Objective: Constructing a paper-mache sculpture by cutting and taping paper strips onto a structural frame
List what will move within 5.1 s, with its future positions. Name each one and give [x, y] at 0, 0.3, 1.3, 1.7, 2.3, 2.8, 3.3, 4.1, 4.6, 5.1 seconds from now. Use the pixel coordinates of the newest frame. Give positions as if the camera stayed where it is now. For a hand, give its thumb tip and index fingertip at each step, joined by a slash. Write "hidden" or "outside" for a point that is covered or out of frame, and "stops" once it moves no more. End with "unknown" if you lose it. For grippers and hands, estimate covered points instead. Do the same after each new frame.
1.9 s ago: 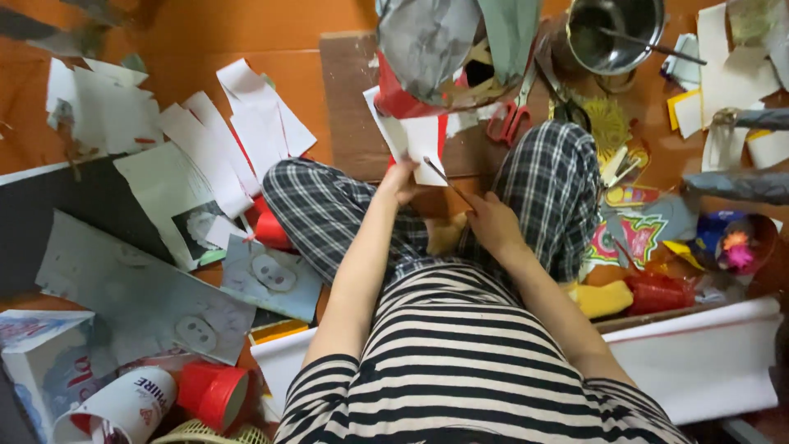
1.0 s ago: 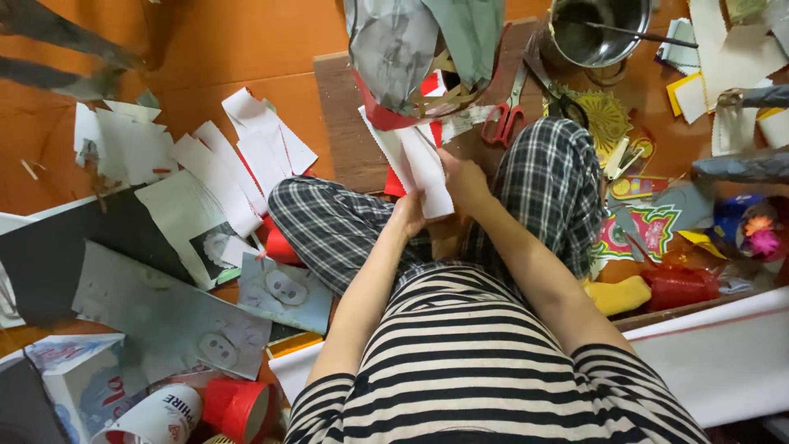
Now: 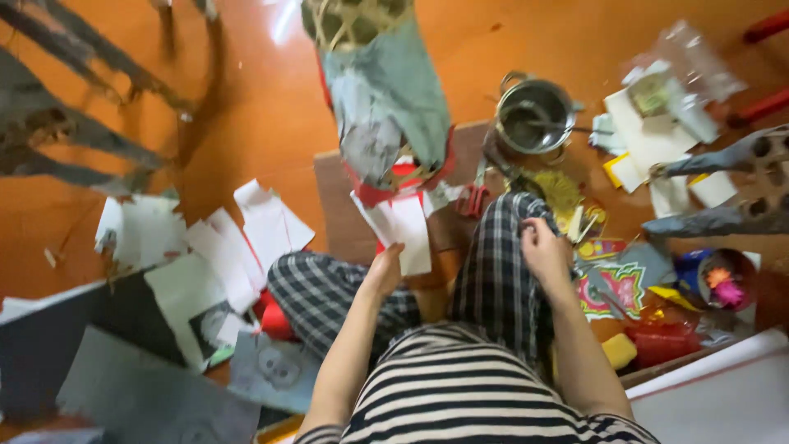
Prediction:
thin glue stick: [476, 162] [535, 111] [532, 142] stops
red paper strip with white back: [411, 234] [418, 232] [420, 228] [404, 195] [377, 198] [374, 202] [382, 199] [381, 192] [379, 184] [354, 195]
left hand: [404, 230]/[401, 234] [408, 225]/[403, 221] [394, 231]/[389, 227] [343, 222]/[342, 219] [294, 170]/[316, 172] [280, 196]/[306, 203] [304, 177]/[324, 186] [305, 160]/[328, 150] [293, 150]/[282, 129] [417, 179]/[411, 165]
right hand: [525, 232]/[521, 220] [532, 144]/[535, 119] [440, 236]/[441, 219] [473, 170]/[475, 165] [437, 133]/[426, 146] [449, 151]/[441, 167] [439, 143]/[431, 158] [433, 133]/[410, 127] [434, 121]/[423, 102] [424, 173]/[421, 153]

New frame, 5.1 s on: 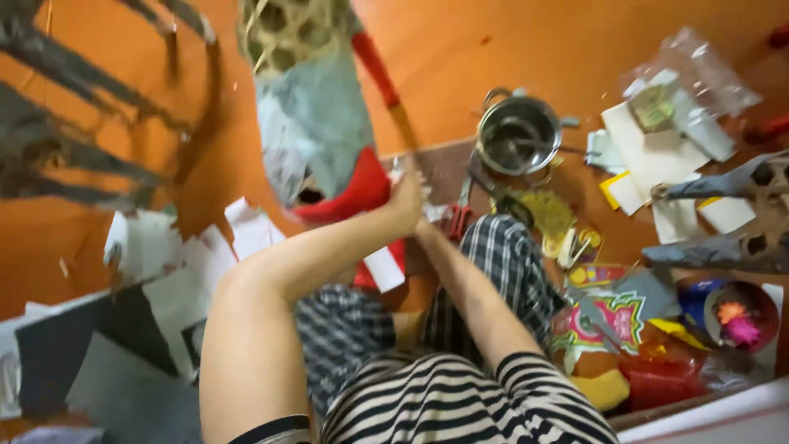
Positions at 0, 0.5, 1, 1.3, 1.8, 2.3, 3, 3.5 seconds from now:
red paper strip with white back: [348, 201] [356, 183] [375, 203] [370, 209] [381, 239] [380, 219] [373, 173] [373, 173]
red paper strip with white back: [383, 268] [383, 268] [383, 268] [383, 268] [383, 268] [383, 268] [383, 268] [366, 235]
stack of red and white paper strips: [367, 274] [367, 274] [367, 274] [367, 274] [367, 274] [367, 274] [367, 274] [392, 221]
left hand: [417, 186]/[412, 172] [411, 154]/[410, 129] [430, 217]/[438, 203] [368, 260]/[364, 243] [372, 225]/[353, 202] [359, 212]/[335, 192] [382, 251]/[374, 248] [398, 246]/[386, 243]
right hand: [418, 183]/[418, 163] [397, 208]/[399, 185] [417, 177]/[417, 170] [431, 206]/[421, 170] [423, 215]/[416, 190] [430, 198]/[426, 185] [413, 248]/[417, 241] [419, 250]/[425, 241]

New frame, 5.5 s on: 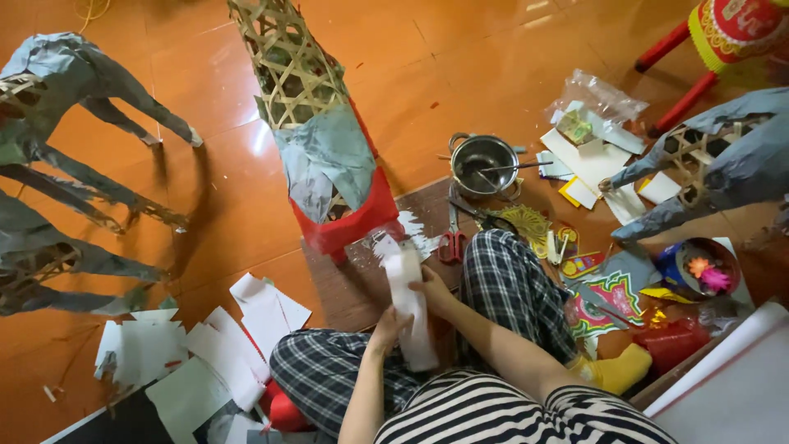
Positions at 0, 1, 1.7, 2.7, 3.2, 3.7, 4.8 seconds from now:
thin glue stick: [488, 180] [490, 185] [485, 213] [507, 204] [399, 295] [385, 312] [373, 285]
red paper strip with white back: [408, 302] [432, 285] [426, 298] [400, 311] [350, 319] [340, 320] [353, 304]
stack of red and white paper strips: [414, 314] [433, 292] [423, 289] stops
left hand: [418, 311]/[408, 296] [410, 314]/[408, 302] [408, 314]/[405, 308] [388, 305]/[393, 311] [403, 322]/[396, 319] [394, 327]/[396, 326] [398, 327]/[400, 324]
right hand: [408, 284]/[409, 269] [494, 189]/[500, 194] [505, 236]/[502, 222] [517, 244]/[511, 234] [438, 304]/[423, 295] [423, 325]/[412, 314] [407, 299]/[392, 291]

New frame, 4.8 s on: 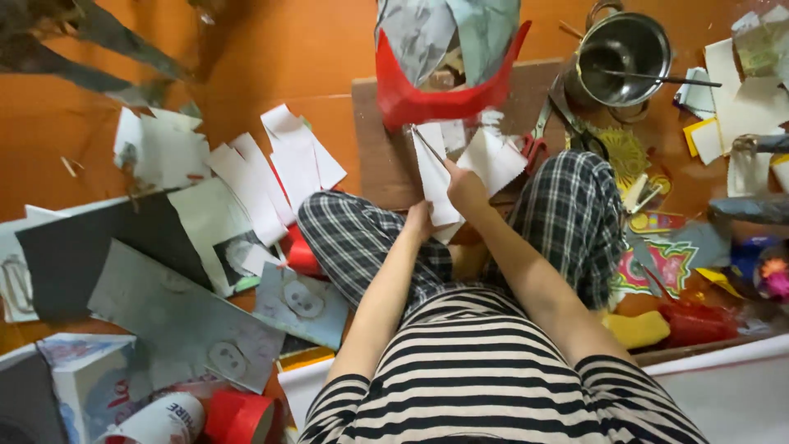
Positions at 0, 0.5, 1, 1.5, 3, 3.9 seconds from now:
thin glue stick: [430, 148] [435, 154] [445, 156] [434, 158] [620, 69] [620, 69]
red paper strip with white back: [435, 174] [437, 170] [437, 178] [435, 177] [456, 168] [436, 94]
left hand: [433, 199]/[436, 196] [456, 224]/[443, 202] [435, 194]/[438, 199] [449, 227]/[437, 212] [441, 178]/[435, 173] [326, 88]/[334, 92]
right hand: [456, 175]/[443, 160] [456, 185]/[447, 164] [466, 188]/[457, 163] [462, 182]/[448, 167] [448, 181]/[448, 165] [538, 84]/[529, 78]

